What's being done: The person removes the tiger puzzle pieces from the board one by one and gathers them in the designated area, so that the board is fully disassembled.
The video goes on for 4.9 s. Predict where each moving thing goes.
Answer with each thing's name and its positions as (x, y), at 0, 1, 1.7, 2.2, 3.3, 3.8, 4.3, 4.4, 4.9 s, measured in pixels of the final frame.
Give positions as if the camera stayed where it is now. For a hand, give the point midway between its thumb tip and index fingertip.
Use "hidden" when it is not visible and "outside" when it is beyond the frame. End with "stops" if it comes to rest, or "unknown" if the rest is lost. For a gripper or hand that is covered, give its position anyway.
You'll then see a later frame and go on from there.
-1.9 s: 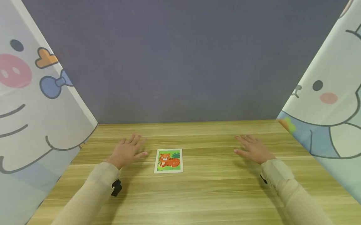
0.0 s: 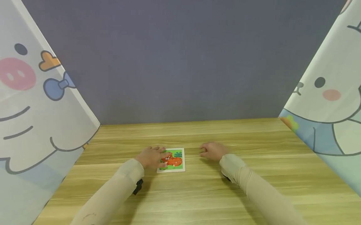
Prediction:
left hand: (168, 163) (167, 166) (170, 166) (170, 169) stops
right hand: (200, 155) (182, 157) (180, 158) (179, 157) (180, 157) (180, 156) (179, 153) stops

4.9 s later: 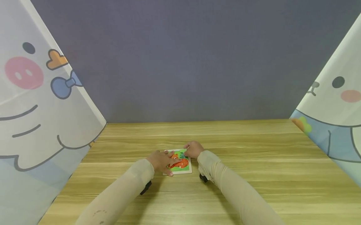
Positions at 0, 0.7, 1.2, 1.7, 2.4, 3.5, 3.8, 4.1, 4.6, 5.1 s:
green puzzle piece with teal leaves: (182, 154) (186, 152) (197, 150) (207, 146) (215, 145) (219, 150) stops
right hand: (183, 155) (186, 150) (198, 147) (209, 143) (218, 142) (223, 148) (223, 149) stops

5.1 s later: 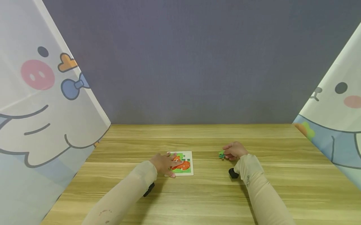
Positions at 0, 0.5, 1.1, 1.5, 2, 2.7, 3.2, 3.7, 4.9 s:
right hand: (225, 154) (226, 155) (225, 156) (212, 156) (202, 157) (191, 164) (189, 167) stops

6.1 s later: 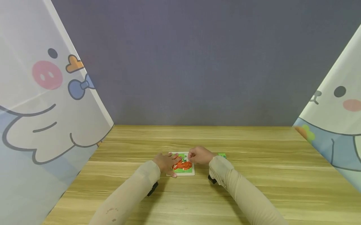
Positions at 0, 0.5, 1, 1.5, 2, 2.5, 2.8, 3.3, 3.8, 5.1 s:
orange tiger-back puzzle piece: (188, 162) (194, 161) (202, 161) (210, 162) (216, 161) (222, 163) (223, 164) (225, 167) stops
right hand: (188, 164) (196, 161) (204, 161) (213, 162) (219, 162) (226, 165) (227, 165) (229, 168) (228, 169) (219, 162)

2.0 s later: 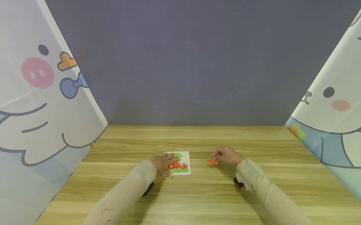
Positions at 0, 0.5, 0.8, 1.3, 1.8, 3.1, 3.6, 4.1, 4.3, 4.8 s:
orange tiger-back puzzle piece: (213, 161) (218, 162) (220, 163) (221, 166) stops
right hand: (215, 161) (222, 164) (223, 164) (225, 167) (224, 168) (215, 162) (202, 160) (189, 166) (185, 167) (185, 172)

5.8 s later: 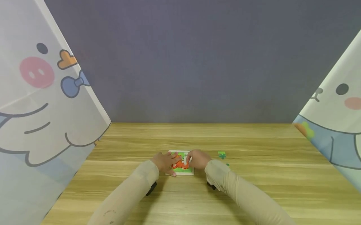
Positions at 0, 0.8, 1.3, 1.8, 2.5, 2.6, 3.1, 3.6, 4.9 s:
orange and green corner puzzle piece: (187, 167) (193, 162) (200, 161) (208, 160) (217, 160) (218, 160) (226, 160) (231, 164) (230, 175)
right hand: (188, 169) (191, 161) (199, 159) (207, 159) (215, 158) (217, 158) (226, 158) (232, 162) (230, 174)

